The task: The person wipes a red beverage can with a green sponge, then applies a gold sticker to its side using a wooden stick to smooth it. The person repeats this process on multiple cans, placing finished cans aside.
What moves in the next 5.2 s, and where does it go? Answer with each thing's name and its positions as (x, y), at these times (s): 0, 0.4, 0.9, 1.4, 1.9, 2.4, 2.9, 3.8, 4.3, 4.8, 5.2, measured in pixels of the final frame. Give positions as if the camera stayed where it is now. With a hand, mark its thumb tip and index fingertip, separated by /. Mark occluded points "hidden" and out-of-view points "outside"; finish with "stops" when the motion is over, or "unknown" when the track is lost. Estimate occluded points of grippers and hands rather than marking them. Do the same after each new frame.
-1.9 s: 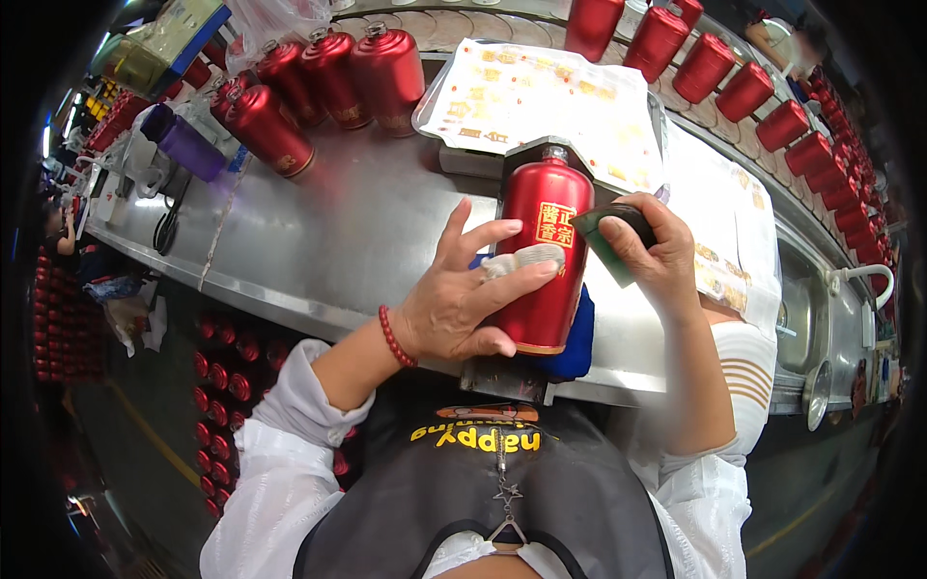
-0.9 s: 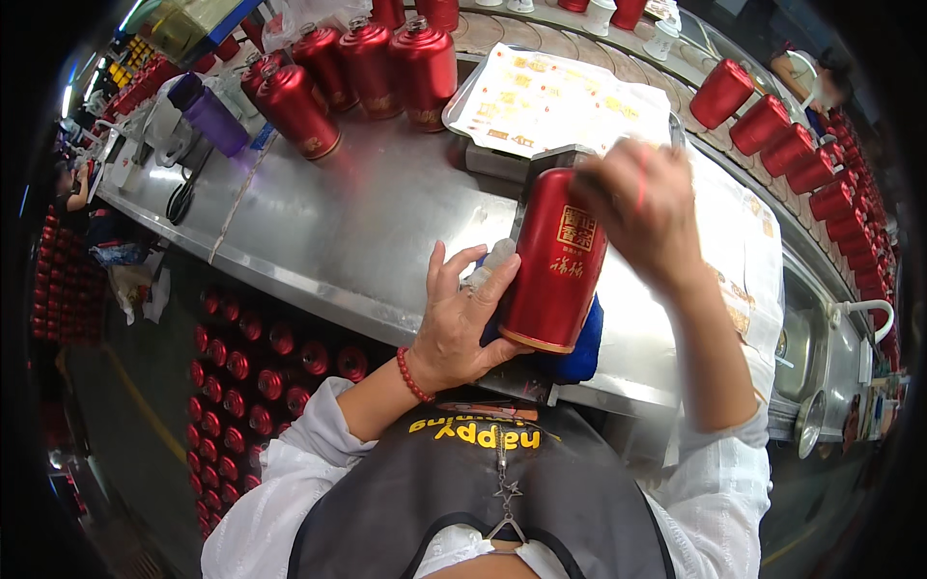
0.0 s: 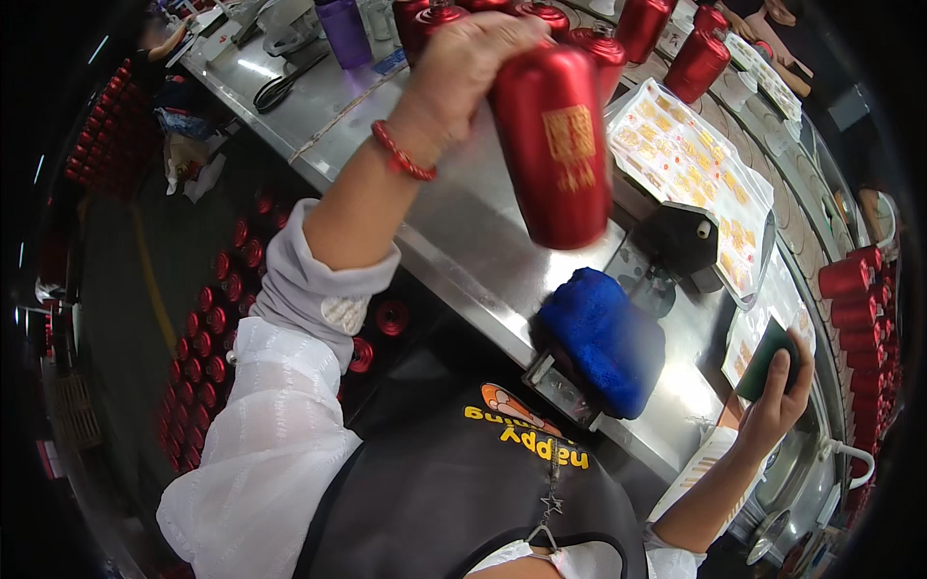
red bottle with square gold label: (553, 145) (499, 67) stops
red embossed bottle: hidden hidden (771, 145) (748, 285) (650, 299) stops
dark green flat scraper: (766, 362) (807, 196) hidden hidden hidden hidden hidden (722, 296) stops
gold Chinese character sticker: hidden hidden hidden hidden hidden hidden (748, 175) (671, 296) stops
left hand: (533, 30)/(550, 43) (516, 20)/(495, 19) (533, 40)/(525, 12) (738, 352)/(762, 201) (680, 256)/(678, 248) (675, 269)/(677, 249) (679, 273)/(681, 255) (666, 317)/(650, 229) (662, 300)/(654, 231) (661, 292)/(652, 231) (660, 307)/(652, 230)
right hand: (783, 354)/(790, 335) (799, 187)/(799, 170) (793, 119)/(802, 127) (812, 238)/(796, 218) (713, 265)/(700, 251) (724, 167)/(738, 156) (754, 171)/(757, 166) (696, 280)/(707, 285) (693, 275)/(707, 283) (693, 275)/(707, 274) (690, 273)/(705, 284)

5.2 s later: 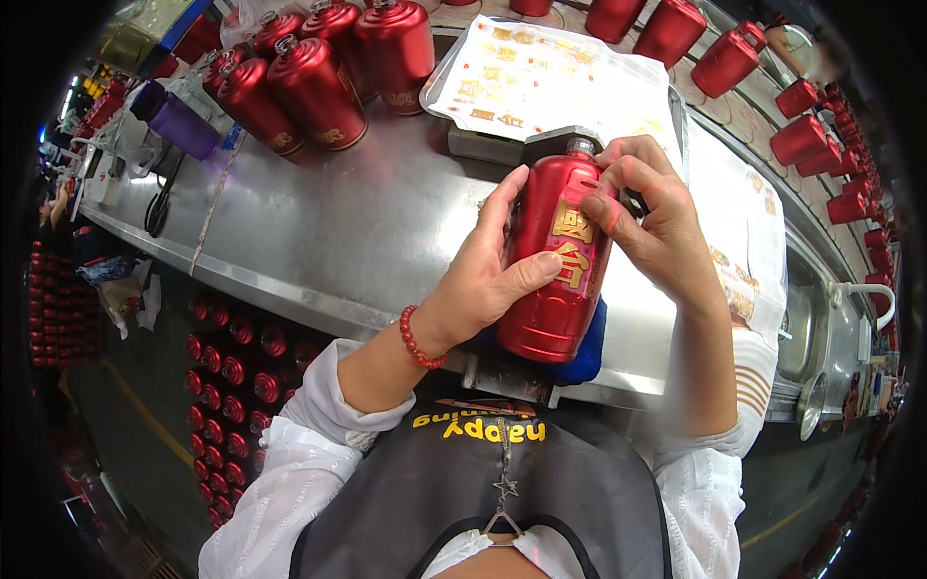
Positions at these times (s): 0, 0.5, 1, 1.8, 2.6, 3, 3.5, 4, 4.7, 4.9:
dark green flat scraper: (633, 204) (631, 203) (631, 198) hidden hidden hidden hidden (611, 169) (654, 215) (646, 220)
right hand: (582, 202)/(609, 204) (585, 200)/(606, 193) (594, 187)/(608, 185) (575, 265)/(624, 188) (581, 261)/(621, 189) (578, 264)/(620, 188) (575, 271)/(622, 188) (607, 167)/(606, 150) (655, 192)/(653, 190) (644, 198)/(642, 191)

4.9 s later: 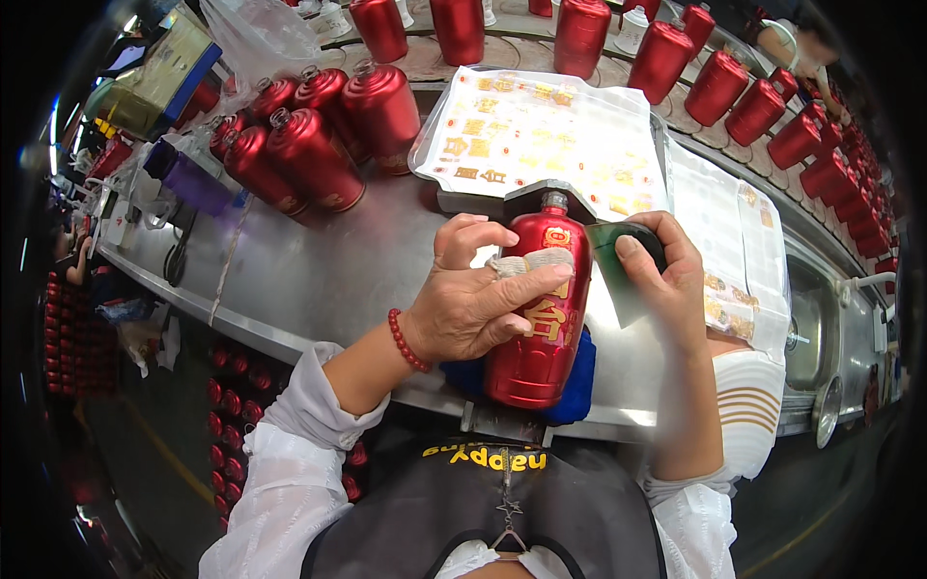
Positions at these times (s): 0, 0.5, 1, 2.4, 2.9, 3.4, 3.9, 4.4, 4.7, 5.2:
dark green flat scraper: (626, 261) (592, 327) (579, 281) (547, 354) (603, 301) (615, 319) hidden hidden hidden hidden
left hand: (538, 328)/(559, 268) (525, 383)/(547, 307) (533, 393)/(499, 293) (538, 382)/(495, 284) (515, 420)/(523, 301) (538, 299)/(573, 242) (504, 315)/(532, 258) (510, 318)/(533, 253) (498, 317)/(518, 257) (475, 329)/(503, 273)
right hand: (622, 240)/(621, 233) (594, 309)/(596, 296) (572, 286)/(582, 268) (554, 377)/(552, 366) (611, 277)/(599, 272) (622, 301)/(624, 283) (755, 295)/(751, 289) (691, 313)/(701, 297) (718, 242)/(716, 236) (743, 189)/(736, 175)

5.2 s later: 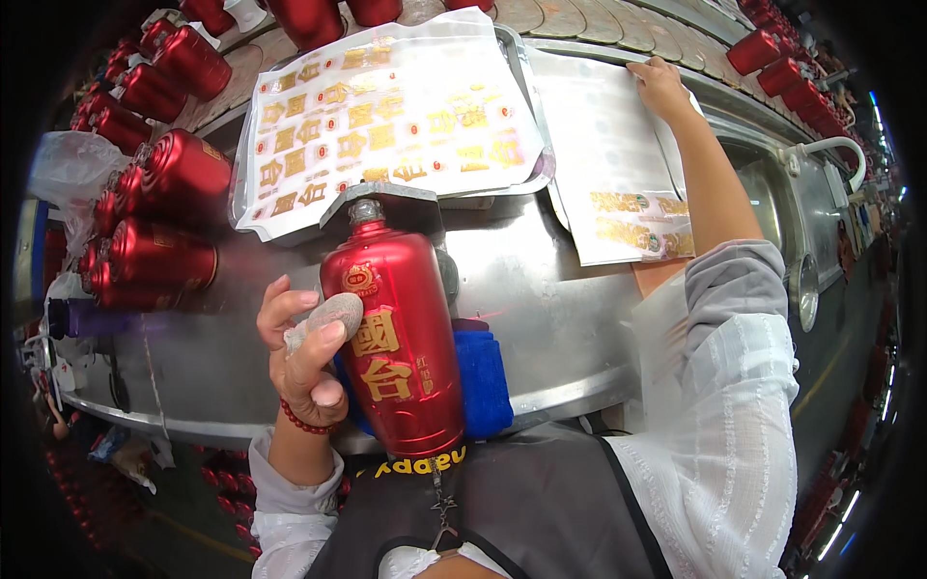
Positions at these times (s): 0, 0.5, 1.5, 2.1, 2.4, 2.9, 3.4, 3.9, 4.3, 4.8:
translucent white cover sheet: (608, 152) (608, 152) (602, 165) (619, 162) (618, 147) (618, 139) (615, 137) (614, 138) (635, 90) (607, 49)
left hand: (332, 404)/(341, 323) (331, 403)/(341, 326) (341, 441)/(323, 340) (603, 235)/(596, 224) (592, 245)/(589, 239) (593, 243)/(593, 238) (592, 241)/(594, 237) (588, 243)/(590, 241) stops
right hand: (643, 78)/(630, 65) (639, 75)/(635, 70) (624, 230)/(622, 220) (623, 235)/(620, 219) (615, 246)/(615, 227) (612, 246)/(615, 225) (612, 248)/(614, 225) (630, 195)/(626, 193) (649, 39)/(659, 23) (644, 58)/(641, 54)

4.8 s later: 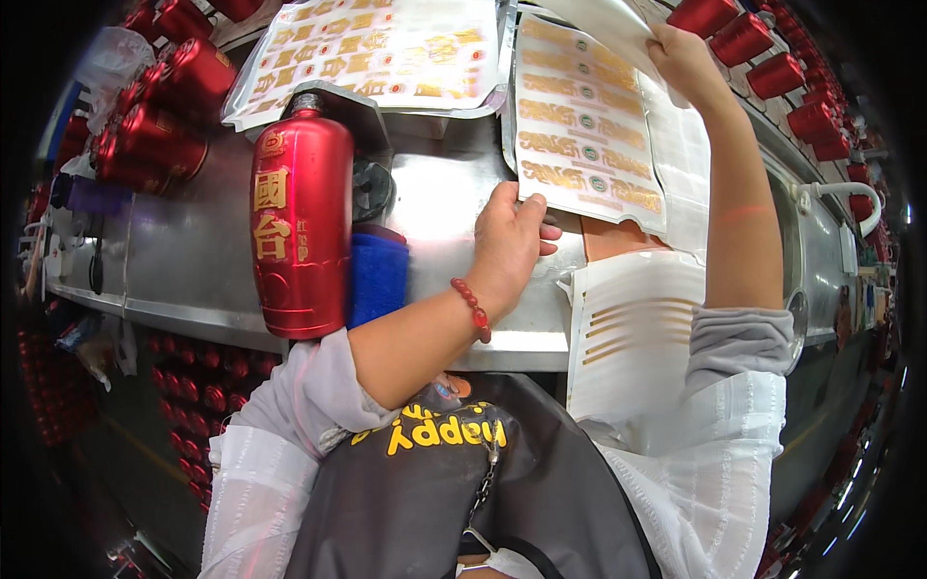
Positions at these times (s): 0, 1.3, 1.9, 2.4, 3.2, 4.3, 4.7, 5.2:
dark green flat scraper: hidden (731, 242) (741, 218) hidden hidden hidden hidden hidden
gold strip sticker with green emblem: (592, 184) (592, 184) (592, 184) (592, 184) (592, 184) (640, 167) (671, 125) (615, 97)
left hand: (541, 196)/(541, 196) (543, 238)/(550, 232) (300, 331)/(351, 274) (190, 269)/(203, 222) (241, 255)/(252, 217) (246, 255)/(255, 222) (249, 268)/(257, 227) (331, 365)/(327, 297)
right hand: (648, 43)/(647, 40) (750, 247)/(739, 218) (751, 191)/(733, 179) (650, 124)/(652, 130) (651, 182)/(672, 213) (701, 147)/(709, 153) (688, 113)/(697, 115) (697, 81)/(711, 86)

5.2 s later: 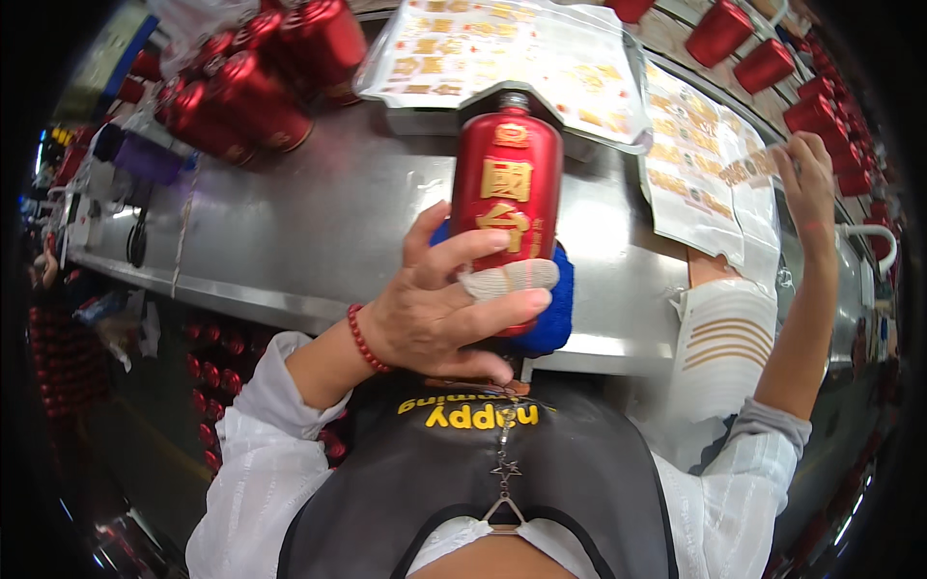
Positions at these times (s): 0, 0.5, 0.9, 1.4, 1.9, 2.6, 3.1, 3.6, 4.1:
gold strip sticker with green emblem: (750, 168) (587, 407) (495, 294) (503, 278) stops
left hand: (512, 363)/(534, 296) (478, 345)/(476, 194) (450, 288)/(443, 294) (457, 265)/(446, 275) (458, 265)/(445, 274) (455, 258)/(443, 233) (477, 291)/(451, 180) (484, 303)/(453, 178) (483, 305)/(454, 178)
right hand: (777, 146)/(785, 150) (748, 231)/(778, 233) (625, 272)/(644, 278) (594, 278)/(604, 290) (588, 274)/(601, 286) (595, 256)/(600, 232) (535, 284)/(564, 203) (528, 298)/(564, 204) (527, 302)/(564, 205)

